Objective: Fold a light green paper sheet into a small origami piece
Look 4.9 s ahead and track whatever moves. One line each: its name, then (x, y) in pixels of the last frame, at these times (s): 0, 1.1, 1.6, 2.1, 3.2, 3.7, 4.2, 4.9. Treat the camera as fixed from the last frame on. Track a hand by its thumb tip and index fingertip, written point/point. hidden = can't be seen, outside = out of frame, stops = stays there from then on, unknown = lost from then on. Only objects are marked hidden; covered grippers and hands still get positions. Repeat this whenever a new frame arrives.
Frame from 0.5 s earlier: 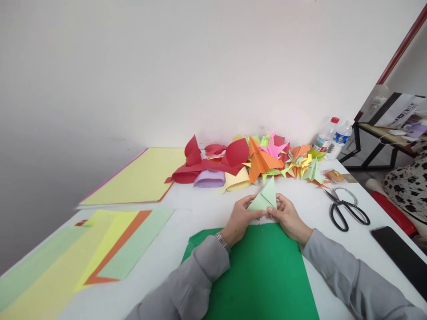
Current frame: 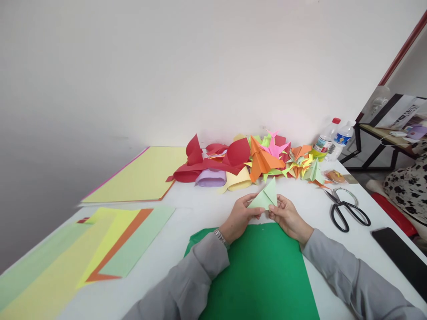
left hand: (266, 210)/(265, 197) (262, 205)/(257, 192) (267, 209)/(260, 203) (263, 205)/(257, 193) (255, 196)/(253, 192) (253, 195)/(252, 191) (258, 197)/(253, 206) (272, 217)/(267, 221)
right hand: (269, 207)/(271, 200) (269, 208)/(276, 203) (266, 211)/(270, 205) (265, 212)/(271, 210) (269, 213)/(274, 211) (269, 213)/(275, 211) (270, 208)/(271, 206) (278, 196)/(278, 202)

